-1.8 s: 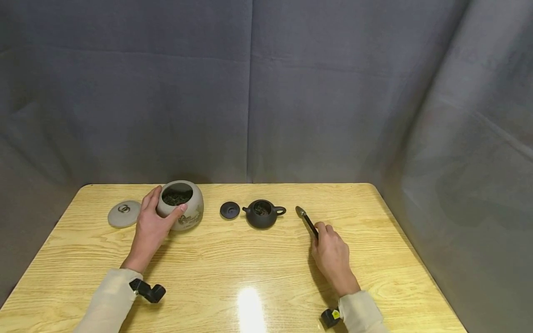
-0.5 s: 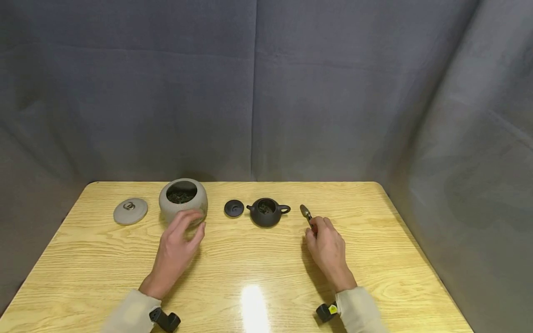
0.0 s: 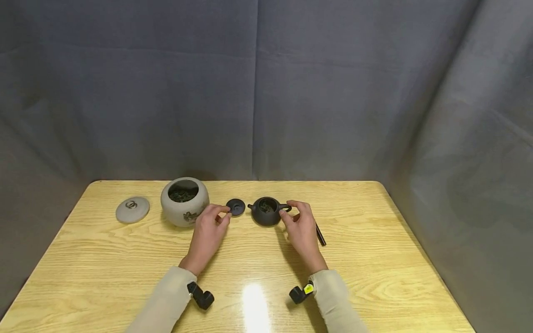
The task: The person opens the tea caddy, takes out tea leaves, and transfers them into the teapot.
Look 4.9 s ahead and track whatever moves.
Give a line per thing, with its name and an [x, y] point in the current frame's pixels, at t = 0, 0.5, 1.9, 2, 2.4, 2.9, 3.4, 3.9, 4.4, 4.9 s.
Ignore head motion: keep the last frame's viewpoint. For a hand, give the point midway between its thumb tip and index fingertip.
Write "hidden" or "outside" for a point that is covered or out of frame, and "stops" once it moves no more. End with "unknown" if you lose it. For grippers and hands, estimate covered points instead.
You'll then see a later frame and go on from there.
small dark teapot lid: [236, 207] [236, 206] [250, 195] [253, 196] [265, 203] stops
left hand: [234, 210] [238, 202] [252, 192] [255, 193] [267, 198] [269, 200] [268, 198] [259, 207] [220, 236] [161, 238]
right hand: [284, 205] [274, 203] [273, 205] [273, 205] [273, 205] [273, 205] [273, 206] [273, 206] [273, 206] [272, 199]

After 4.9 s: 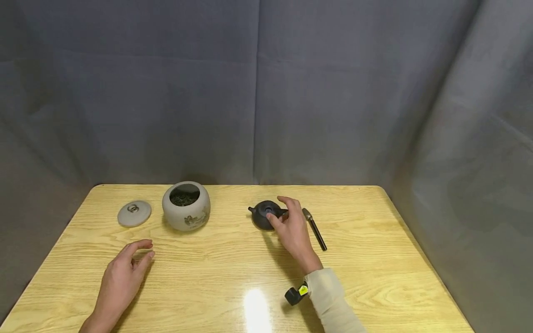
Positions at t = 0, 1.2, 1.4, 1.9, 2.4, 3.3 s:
gray tea caddy lid with ring handle: [134, 214] [134, 214] [134, 214] [135, 213] [135, 213] [138, 193]
left hand: [162, 242] [138, 211] [139, 207] [141, 203] [144, 207] [144, 184]
right hand: [273, 203] [204, 205] [201, 202] [200, 199] stops

